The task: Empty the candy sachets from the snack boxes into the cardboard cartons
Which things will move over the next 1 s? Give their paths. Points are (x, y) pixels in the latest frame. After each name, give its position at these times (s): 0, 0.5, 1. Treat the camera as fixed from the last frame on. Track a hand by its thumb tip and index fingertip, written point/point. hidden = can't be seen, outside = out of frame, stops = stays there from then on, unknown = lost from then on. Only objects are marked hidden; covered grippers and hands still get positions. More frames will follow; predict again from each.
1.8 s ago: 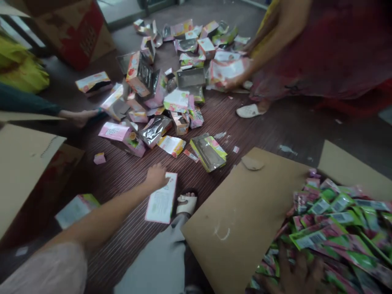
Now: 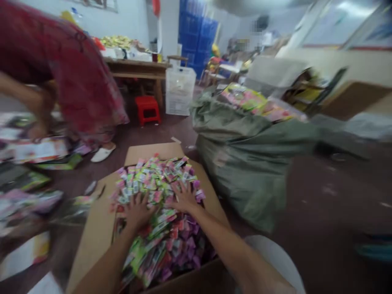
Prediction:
left hand: (153, 204)/(145, 191) (155, 210)/(148, 198) (69, 222)/(66, 211)
right hand: (164, 202)/(172, 183) (166, 207)/(172, 191) (147, 227)/(147, 207)

